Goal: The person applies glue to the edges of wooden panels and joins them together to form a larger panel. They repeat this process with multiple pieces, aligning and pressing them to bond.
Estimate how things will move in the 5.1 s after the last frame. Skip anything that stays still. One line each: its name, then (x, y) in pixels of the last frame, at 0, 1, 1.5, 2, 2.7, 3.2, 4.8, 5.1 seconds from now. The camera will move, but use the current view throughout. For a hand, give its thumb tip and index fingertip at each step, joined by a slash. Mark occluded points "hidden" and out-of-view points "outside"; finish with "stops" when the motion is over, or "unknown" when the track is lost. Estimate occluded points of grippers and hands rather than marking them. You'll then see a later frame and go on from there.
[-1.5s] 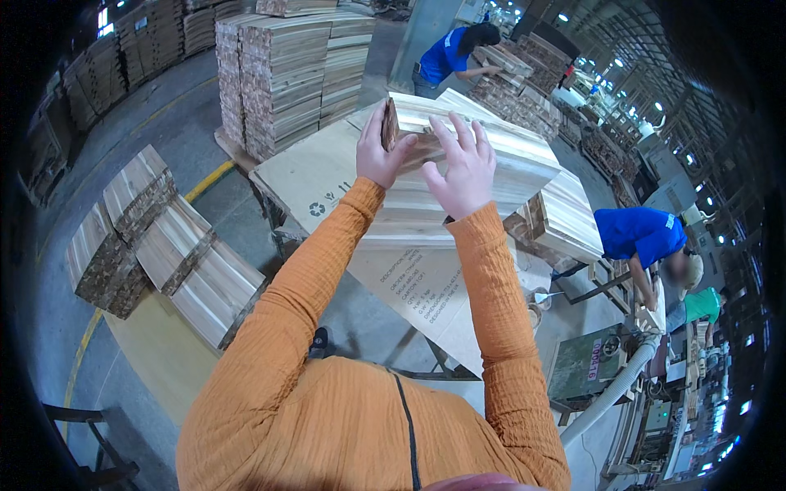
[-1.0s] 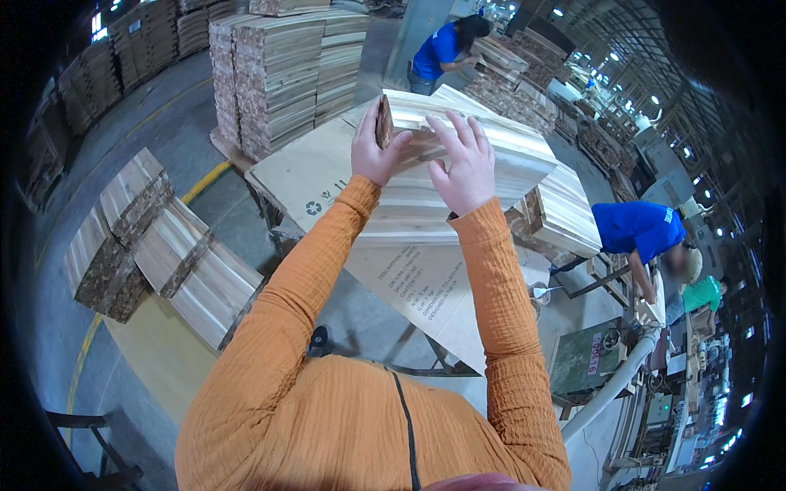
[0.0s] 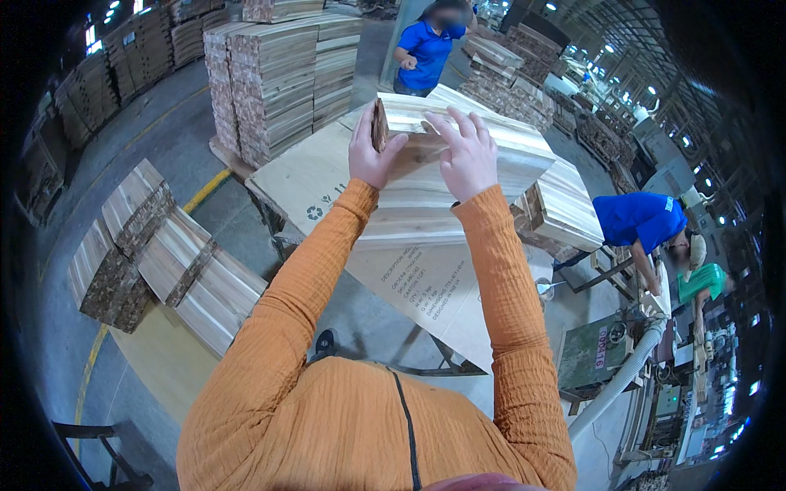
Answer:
white glue bottle with nozzle: hidden hidden hidden hidden hidden (519, 345) (444, 138) (438, 135)
right hand: (448, 150)/(430, 118) (442, 156)/(423, 125) (443, 155)/(425, 125) (440, 158)/(418, 126) (489, 177)/(491, 140) (549, 362)/(547, 363) (437, 144)/(427, 128) (435, 144)/(429, 124)

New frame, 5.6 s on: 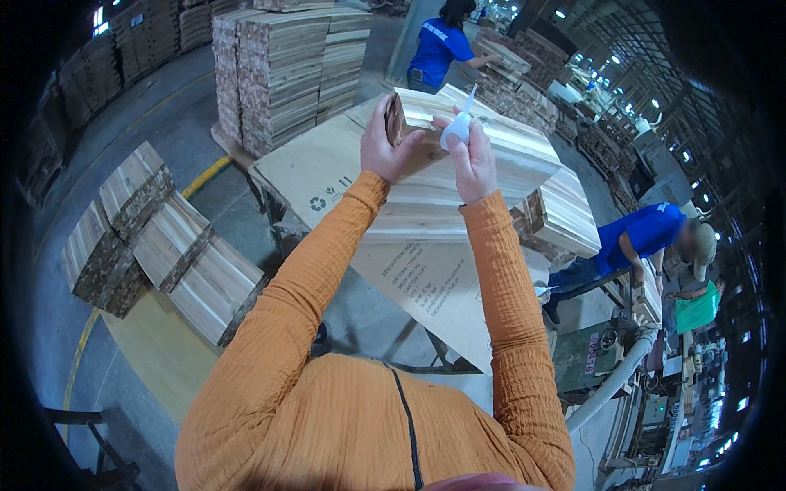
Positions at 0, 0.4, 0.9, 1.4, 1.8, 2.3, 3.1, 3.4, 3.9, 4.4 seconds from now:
white glue bottle with nozzle: (457, 129) (495, 111) (491, 103) (479, 113) stops
right hand: (451, 135)/(442, 120) (491, 117)/(486, 117) (498, 92)/(490, 96) (488, 93)/(480, 105) (486, 93)/(479, 105) stops

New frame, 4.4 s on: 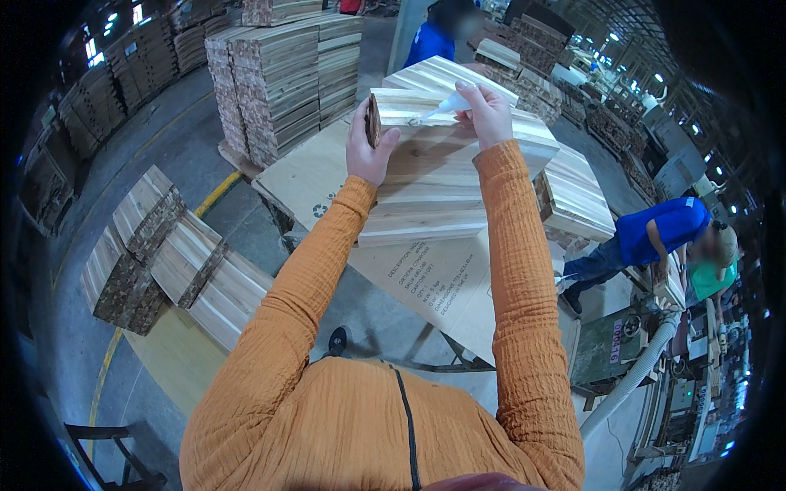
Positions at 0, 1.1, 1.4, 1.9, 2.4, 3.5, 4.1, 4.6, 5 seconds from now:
striped wooden panel: hidden (439, 170) (439, 170) (442, 171) (448, 171) (454, 173) stops
white glue bottle with nozzle: (454, 102) (456, 102) (456, 102) (492, 93) (561, 265) (533, 354) stops
right hand: (460, 82)/(455, 95) (463, 81)/(456, 93) (464, 83)/(456, 90) (501, 77)/(492, 83) (564, 270)/(557, 264) (525, 349)/(529, 352) (522, 353)/(534, 351) stops

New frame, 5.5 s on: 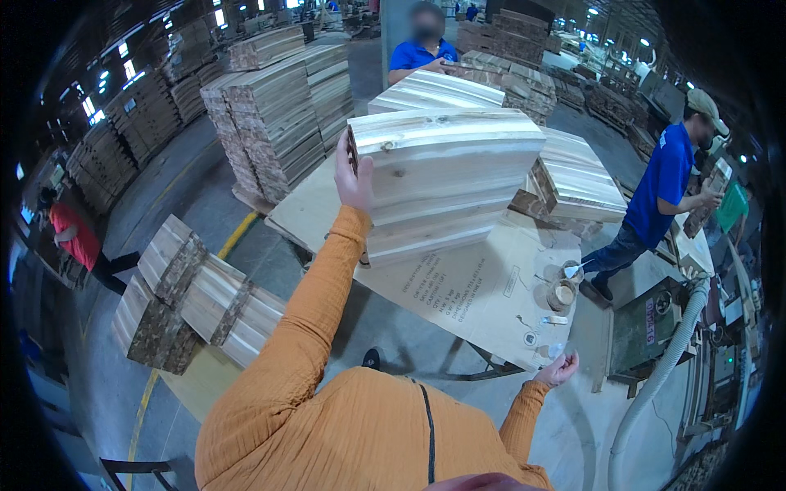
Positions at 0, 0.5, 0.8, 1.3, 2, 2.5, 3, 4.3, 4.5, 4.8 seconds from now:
striped wooden panel: (440, 182) (467, 213) (474, 237) (471, 252) (476, 261) (479, 283) (503, 300) (592, 160) (598, 151) (589, 135)
left hand: (366, 155)/(349, 131) (398, 251)/(356, 189) (403, 294)/(359, 222) (346, 246)/(370, 248) (368, 227)/(398, 238) (387, 261)/(399, 256) (428, 271)/(422, 247) (551, 121)/(549, 119) (559, 105)/(556, 110) (529, 100)/(520, 103)
right hand: (565, 356)/(577, 349) (570, 241)/(571, 231) (570, 226)/(560, 218) (571, 236)/(563, 232) (575, 246)/(565, 235) (594, 295)/(577, 271) (632, 360)/(630, 329) (647, 214)/(647, 209) (649, 210)/(651, 212) (628, 207)/(633, 207)

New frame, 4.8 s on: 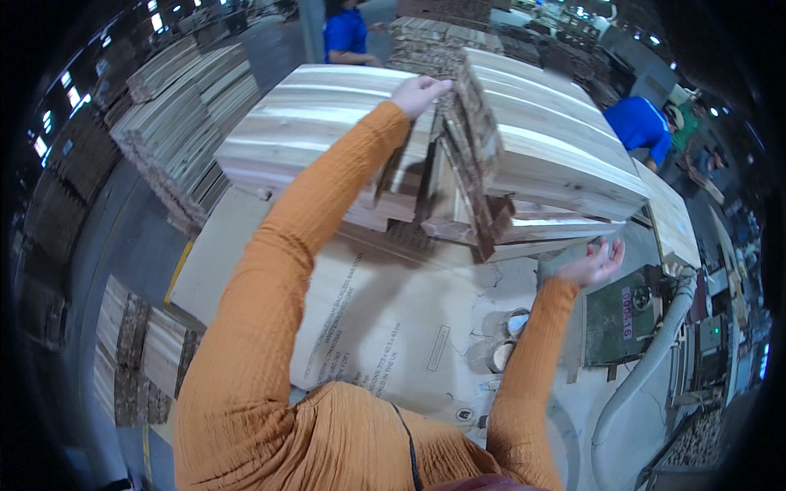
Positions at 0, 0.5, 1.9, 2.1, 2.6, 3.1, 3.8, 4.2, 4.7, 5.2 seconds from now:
striped wooden panel: (313, 123) (313, 123) (278, 394) (290, 411) (257, 361) (251, 328) (248, 302) (241, 304) (257, 287) (262, 274)
left hand: (450, 83)/(441, 87) (217, 128)/(225, 133) (196, 425)/(211, 404) (191, 417)/(215, 408) (184, 405)/(147, 355) (143, 359)/(135, 313) (131, 317)/(129, 276) (124, 314)/(125, 273) (131, 312)/(124, 272) (121, 307)/(124, 270)
right hand: (609, 243)/(616, 239) (430, 167)/(431, 155) (393, 410)/(384, 377) (415, 401)/(397, 384) (447, 309)/(407, 290) (490, 339)/(478, 313) (527, 364)/(527, 361) (520, 360)/(521, 357) (521, 365)/(526, 359) (516, 353)/(517, 347)

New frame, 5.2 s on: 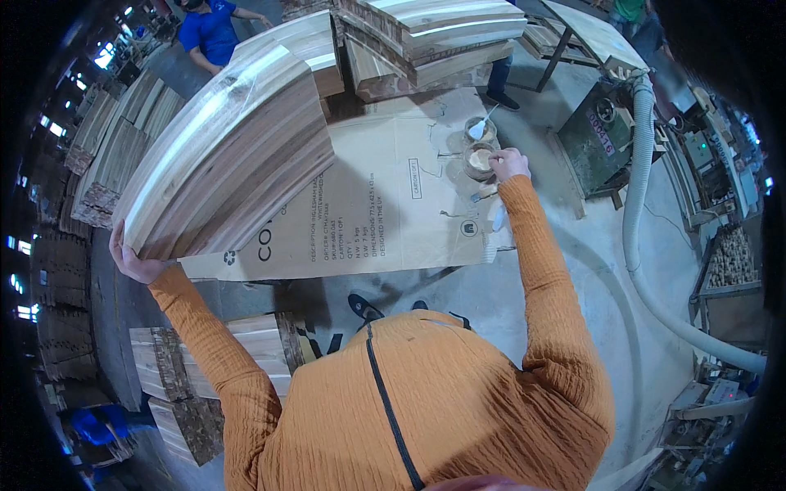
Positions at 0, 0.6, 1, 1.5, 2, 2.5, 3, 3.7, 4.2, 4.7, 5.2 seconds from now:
white glue bottle with nozzle: (499, 218) (499, 218) (499, 218) (499, 218) (499, 218) (499, 218) (499, 218) (499, 218) (499, 218) (488, 205) (459, 120)
striped wooden panel: (233, 160) (226, 172) (220, 171) (219, 182) (217, 182) (216, 181) (216, 181) (218, 176) (229, 159) (235, 160) (223, 167)
left hand: (123, 245)/(120, 219) (136, 251)/(130, 225) (137, 246)/(130, 222) (146, 252)/(137, 226) (144, 250)/(136, 224) (143, 253)/(135, 225) (143, 254)/(135, 225) (140, 251)/(132, 223) (123, 246)/(122, 216) (121, 244)/(118, 216) (129, 249)/(126, 222)
right hand: (492, 162)/(491, 159) (490, 152)/(494, 149) (345, 59)/(347, 57) (265, 91)/(269, 88) (278, 94)/(263, 89) (273, 120)/(258, 94) (271, 117)/(257, 91) (281, 114)/(270, 89) (543, 162)/(544, 163) (487, 212)/(500, 212) (491, 121)/(487, 118)

